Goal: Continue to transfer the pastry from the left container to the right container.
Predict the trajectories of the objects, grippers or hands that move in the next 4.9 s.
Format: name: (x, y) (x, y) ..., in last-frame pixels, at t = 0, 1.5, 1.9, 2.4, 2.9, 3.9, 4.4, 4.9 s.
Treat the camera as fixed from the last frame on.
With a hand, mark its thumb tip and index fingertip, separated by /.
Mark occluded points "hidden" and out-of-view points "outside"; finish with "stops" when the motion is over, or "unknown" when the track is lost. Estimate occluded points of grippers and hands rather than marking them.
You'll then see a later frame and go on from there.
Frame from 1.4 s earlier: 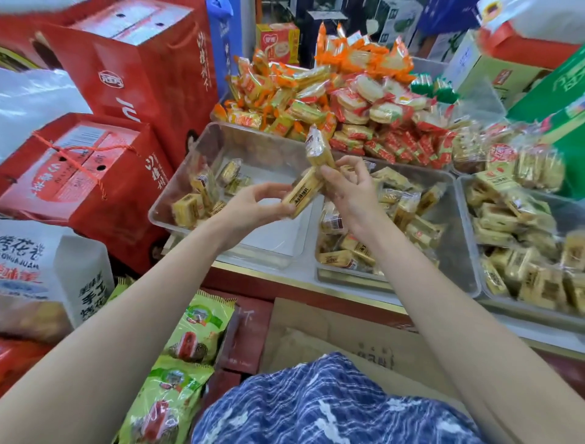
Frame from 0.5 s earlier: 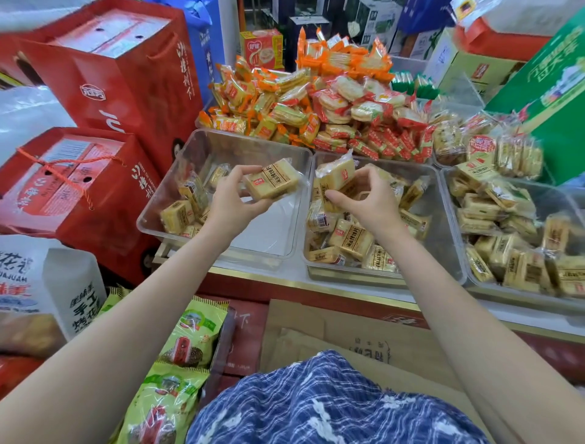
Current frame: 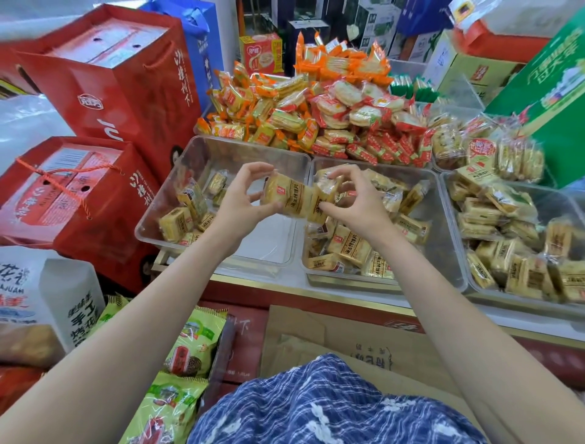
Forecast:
wrapped yellow pastry: (287, 195) (304, 182) (345, 211) (375, 223) hidden hidden hidden hidden
wrapped yellow pastry: (322, 197) (358, 174) (395, 201) (440, 222) (449, 233) hidden hidden hidden
wrapped pastry with pale green label: (226, 197) (226, 197) (226, 197) (226, 197) (226, 197) (226, 197) (220, 197) (250, 206)
wrapped yellow pastry: (217, 183) (217, 183) (217, 183) (217, 183) (217, 183) (217, 183) (217, 182) (255, 182)
left hand: (284, 204)/(275, 170) (293, 187)/(291, 171) (331, 215)/(328, 191) (368, 212)/(354, 201) (384, 243)/(395, 235) (188, 215)/(191, 213) (186, 221)/(188, 218) (201, 212)/(206, 210)
right hand: (320, 202)/(328, 178) (358, 188)/(374, 157) (399, 222)/(405, 189) (448, 230)/(459, 225) (456, 262)/(442, 240) (236, 215)/(228, 203) (223, 209)/(208, 190) (242, 208)/(249, 174)

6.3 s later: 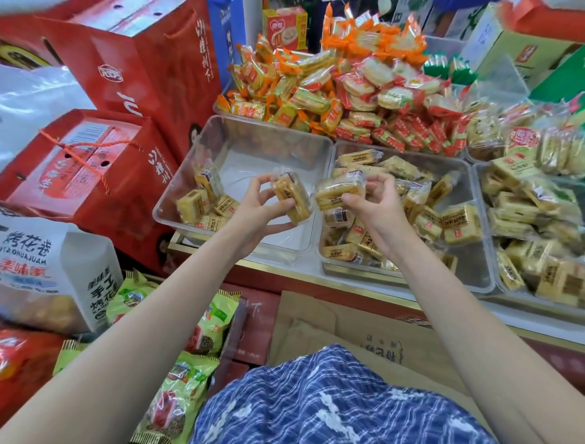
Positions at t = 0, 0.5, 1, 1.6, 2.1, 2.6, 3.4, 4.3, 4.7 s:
wrapped pastry with pale green label: (292, 197) (289, 189) (300, 188) (295, 187) (297, 187) (320, 190) (383, 240) hidden hidden
wrapped yellow pastry: (340, 190) (329, 192) (333, 171) (343, 174) (352, 172) (387, 176) (452, 242) hidden hidden
wrapped yellow pastry: (210, 223) (210, 223) (210, 223) (210, 223) (210, 223) (210, 223) (210, 223) (210, 223) (241, 213)
left hand: (294, 203)/(284, 183) (283, 194)/(273, 175) (307, 189)/(303, 171) (287, 181)/(294, 167) (298, 193)/(302, 183) (323, 208)/(323, 174) (380, 258)/(390, 237) (198, 213)/(184, 188) (198, 210)/(185, 188)
right hand: (340, 199)/(361, 179) (333, 196)/(343, 191) (322, 191)/(338, 137) (344, 191)/(355, 152) (367, 172)/(366, 171) (403, 184)/(398, 195) (477, 260)/(458, 240) (215, 229)/(220, 213) (253, 214)/(252, 202)

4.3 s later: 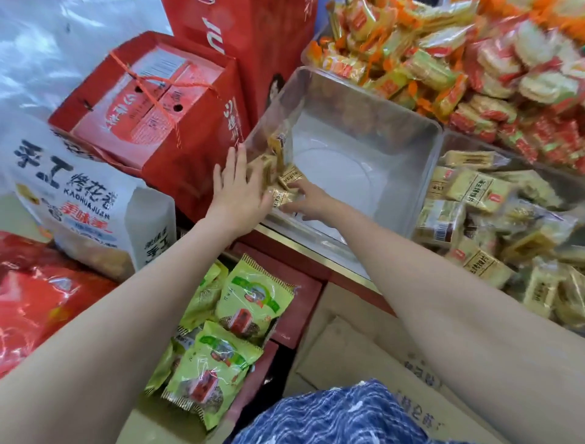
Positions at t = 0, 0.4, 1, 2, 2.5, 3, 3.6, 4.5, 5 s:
wrapped yellow pastry: (281, 196) (311, 194) (381, 161) (393, 174) (403, 182) (514, 139) (511, 167) stops
wrapped yellow pastry: (292, 177) (292, 177) (292, 177) (292, 177) (292, 177) (292, 177) (312, 195) (370, 192) (363, 178)
wrapped yellow pastry: (280, 147) (280, 147) (280, 147) (280, 147) (280, 147) (280, 147) (280, 147) (388, 156) (413, 175)
left hand: (269, 188)/(257, 154) (269, 184)/(258, 153) (353, 161)/(354, 156) (366, 173)/(373, 162) (387, 188)/(392, 167) (351, 180)/(363, 174) (269, 168)/(267, 162) (361, 179)/(365, 161) (341, 160)/(342, 159)
right hand: (281, 208)/(287, 188) (326, 199)/(327, 185) (396, 176)/(408, 171) (439, 179)/(436, 175) (428, 204)/(456, 169) (543, 170)/(536, 146) (312, 218)/(307, 178) (352, 203)/(376, 144) (405, 186)/(427, 152)

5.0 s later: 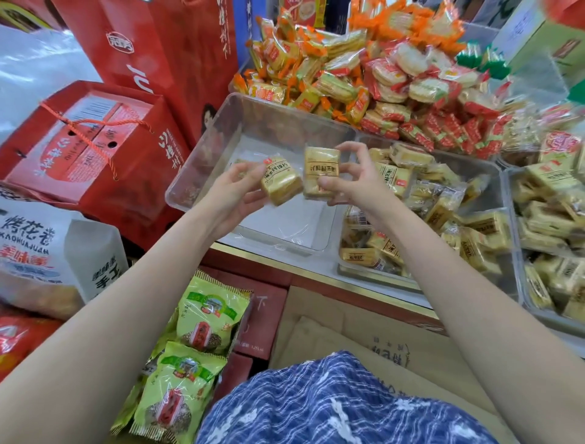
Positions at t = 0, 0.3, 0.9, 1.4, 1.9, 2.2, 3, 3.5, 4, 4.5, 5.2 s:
wrapped yellow pastry: (281, 179) (288, 185) (297, 187) (288, 177) (300, 173) (304, 174) (380, 167) (441, 195) hidden hidden hidden
wrapped yellow pastry: (321, 171) (341, 180) (343, 193) (350, 187) (362, 168) (375, 171) (477, 171) (497, 223) hidden hidden hidden
wrapped yellow pastry: (249, 172) (249, 172) (249, 172) (249, 172) (249, 172) (249, 172) (249, 172) (249, 172) (249, 172) (244, 171) (286, 183)
left hand: (264, 169)/(264, 167) (276, 173)/(275, 167) (288, 198)/(284, 179) (286, 190)/(280, 169) (288, 185)/(280, 147) (290, 181)/(284, 159) (365, 184)/(360, 153) (409, 215)/(449, 201) (231, 189)/(233, 180) (223, 190)/(215, 176) (268, 191)/(267, 158)
right hand: (319, 182)/(332, 151) (350, 166)/(356, 163) (351, 194)/(363, 163) (363, 185)/(381, 148) (373, 180)/(385, 171) (368, 194)/(396, 144) (479, 169)/(504, 184) (529, 208)/(513, 191) (340, 176)/(323, 172) (257, 189)/(242, 167) (296, 168)/(290, 178)

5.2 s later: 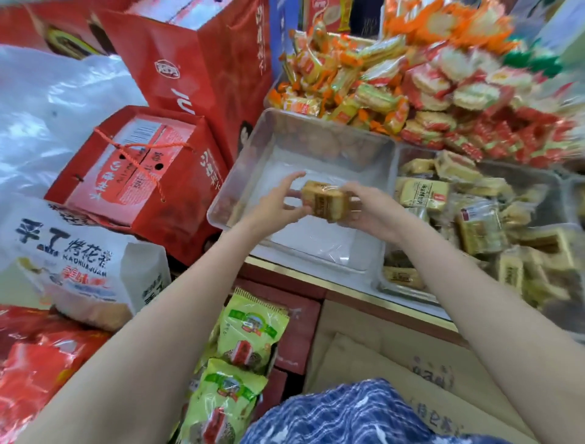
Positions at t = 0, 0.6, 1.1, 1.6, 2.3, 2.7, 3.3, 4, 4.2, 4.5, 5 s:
wrapped yellow pastry: (325, 200) (365, 181) (375, 185) (453, 178) (531, 171) (531, 171) hidden hidden hidden hidden hidden
wrapped yellow pastry: (264, 218) (264, 218) (264, 218) (264, 218) (266, 220) (268, 220) (293, 220) (340, 198) (350, 191) (345, 187) (349, 238)
left hand: (309, 210)/(307, 176) (347, 207)/(343, 202) (353, 214)/(355, 203) (405, 211)/(419, 216) (283, 205)/(291, 197) (253, 206)/(248, 200) (253, 210)/(256, 206) (330, 197)/(338, 189) (337, 185)/(346, 180) (321, 171)/(339, 176) (330, 246)/(341, 233)
right hand: (337, 186)/(332, 197) (404, 200)/(402, 193) (417, 215)/(426, 205) (512, 204)/(523, 206) (395, 178)/(386, 168) (281, 214)/(257, 200) (303, 229)/(304, 213) (367, 200)/(373, 195) (376, 186)/(377, 183) (372, 193)/(373, 187) (377, 235)/(385, 230)

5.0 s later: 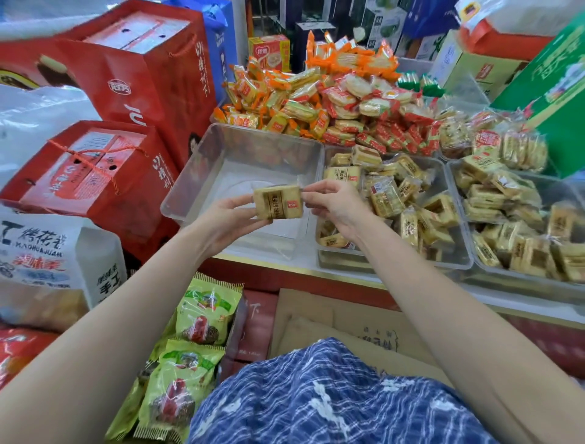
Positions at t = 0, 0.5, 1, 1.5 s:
wrapped yellow pastry: (278, 202) (328, 219) (405, 240) (483, 261)
left hand: (264, 211)/(272, 200) (288, 221)/(290, 220) (342, 243)/(345, 241) (393, 242)/(402, 239)
right hand: (299, 199)/(304, 193) (347, 226)/(353, 224) (410, 241)/(408, 239) (454, 263)/(459, 251)

